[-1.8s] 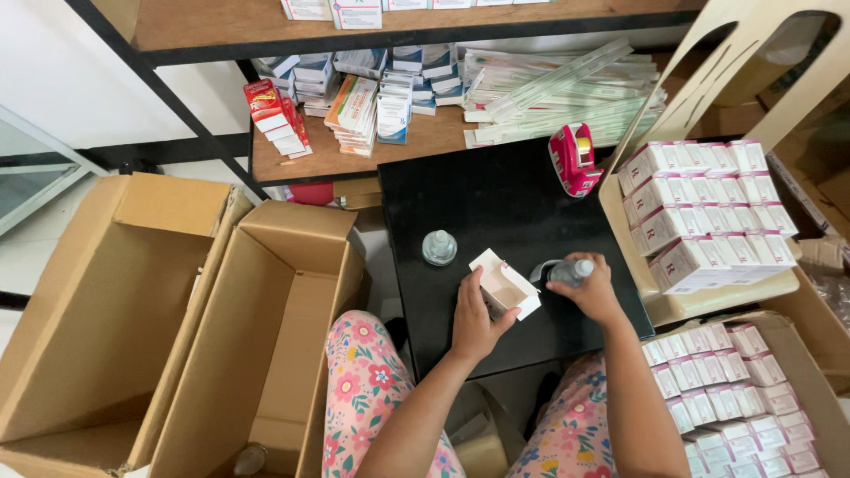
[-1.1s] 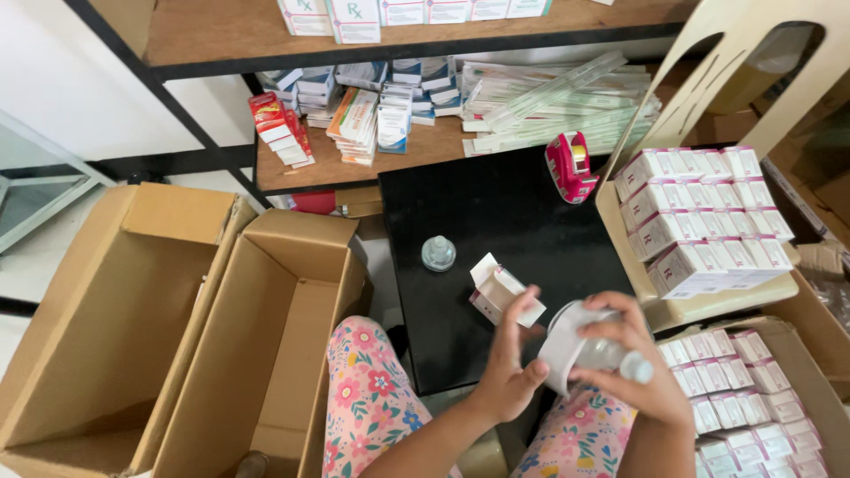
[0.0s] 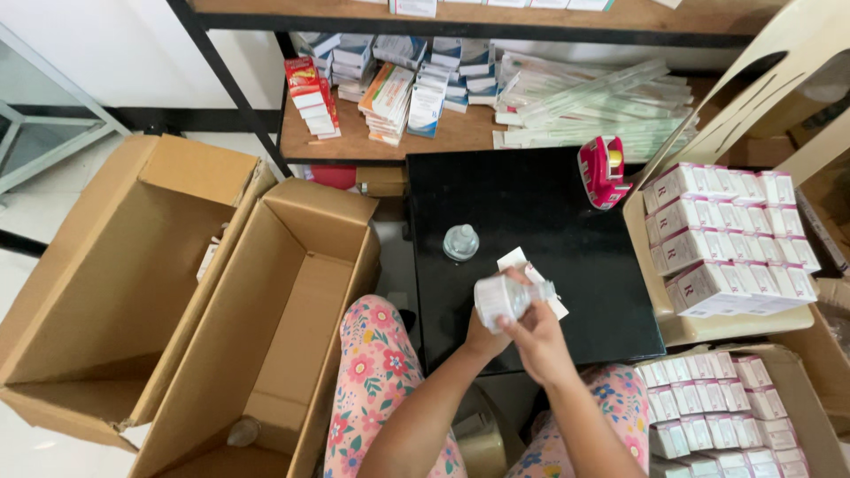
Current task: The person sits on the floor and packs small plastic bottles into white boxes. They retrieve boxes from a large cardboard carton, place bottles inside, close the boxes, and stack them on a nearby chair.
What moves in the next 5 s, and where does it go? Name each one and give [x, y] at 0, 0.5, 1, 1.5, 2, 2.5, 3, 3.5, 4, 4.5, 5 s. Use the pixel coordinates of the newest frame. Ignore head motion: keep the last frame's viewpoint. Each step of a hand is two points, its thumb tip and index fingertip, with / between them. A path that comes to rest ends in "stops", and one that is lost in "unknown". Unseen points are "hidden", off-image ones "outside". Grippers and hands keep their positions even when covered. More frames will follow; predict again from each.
white and pink medicine box: [526, 279] [530, 293] [529, 295] [535, 292] [534, 292] [538, 288] [750, 324] [674, 444] [689, 446] hidden hidden
clear plastic bottle with paper leaflet: [509, 297] [534, 295] [532, 291] [532, 295] hidden hidden hidden hidden hidden hidden hidden
left hand: [533, 311]/[527, 284] [528, 321]/[508, 264] [524, 323]/[509, 265] [540, 328]/[511, 264] [535, 310]/[517, 267] [521, 311]/[507, 274] [543, 325]/[520, 278] [549, 328]/[531, 285] [549, 324]/[532, 284] [517, 284]/[507, 264] [313, 234]/[297, 224]
right hand: [501, 320]/[512, 278] [547, 313]/[526, 275] [535, 310]/[534, 270] [537, 305]/[543, 275] [551, 287]/[553, 276] [518, 311]/[532, 294] [712, 332]/[776, 338] [650, 445]/[682, 449] [674, 453]/[702, 452] [632, 287]/[649, 275] [376, 241]/[378, 232]

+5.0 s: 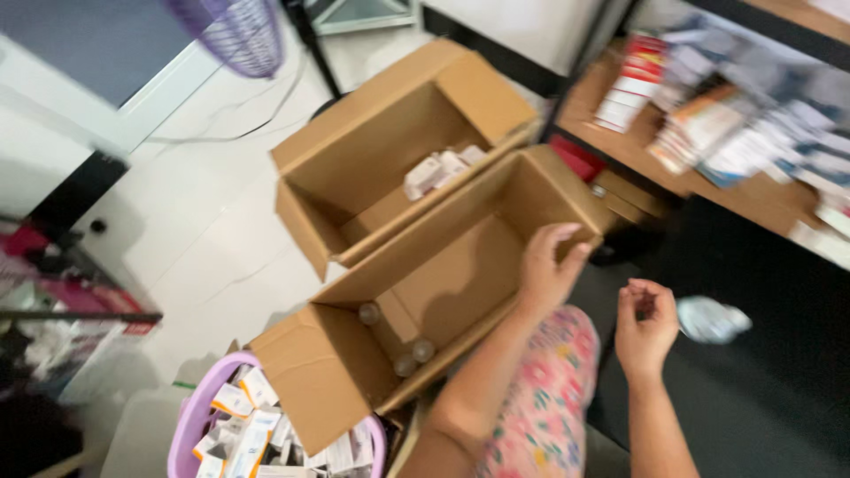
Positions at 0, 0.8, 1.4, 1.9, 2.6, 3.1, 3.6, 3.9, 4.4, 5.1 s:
pair of white and pink medicine boxes: [425, 177] [425, 177] [446, 189] [446, 175] [454, 183] [474, 177] [461, 174] [437, 165] [481, 199] [782, 402]
left hand: [582, 248]/[573, 229] [438, 207]/[426, 225] [458, 234]/[454, 213] [448, 199]/[438, 183] [454, 194]/[446, 190] [492, 201]/[483, 185] [471, 201]/[461, 179] [433, 192]/[425, 173] [461, 228]/[460, 199] [776, 466]/[757, 373]
right hand: [624, 289]/[633, 283] [437, 237]/[444, 213] [432, 234]/[440, 214] [431, 236]/[436, 216] [440, 239]/[442, 221] [443, 239]/[444, 222] [444, 238]/[444, 221] [440, 234]/[443, 213] [492, 250]/[518, 205] [801, 463]/[799, 448]

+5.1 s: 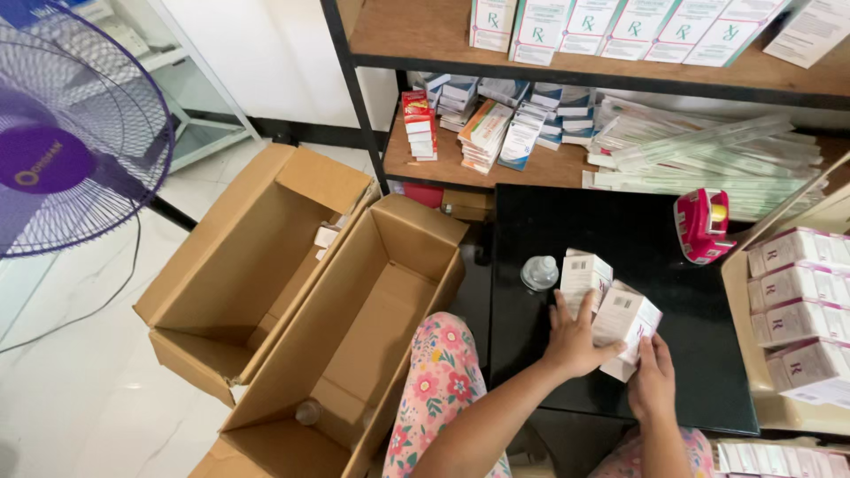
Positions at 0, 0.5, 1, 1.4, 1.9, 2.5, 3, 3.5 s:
pair of white and pink medicine boxes: [607, 305] [577, 280] hidden hidden hidden hidden hidden [599, 293]
bunch of open white and pink medicine boxes: [327, 236] [327, 236] [327, 236] [334, 241] [332, 281] [335, 235] [283, 194] [492, 365]
left hand: [625, 353]/[588, 293] [350, 234]/[333, 227] [329, 251]/[344, 259] [359, 257]/[358, 245] [350, 271]/[353, 267] [336, 233]/[332, 229] [274, 229]/[260, 216] [455, 358]/[459, 323]
right hand: [646, 341]/[644, 330] [600, 286]/[613, 273] [342, 265]/[328, 248] [337, 260]/[329, 257] [346, 260]/[338, 260] [340, 251]/[329, 248] [336, 275]/[326, 242] [510, 370]/[522, 296]

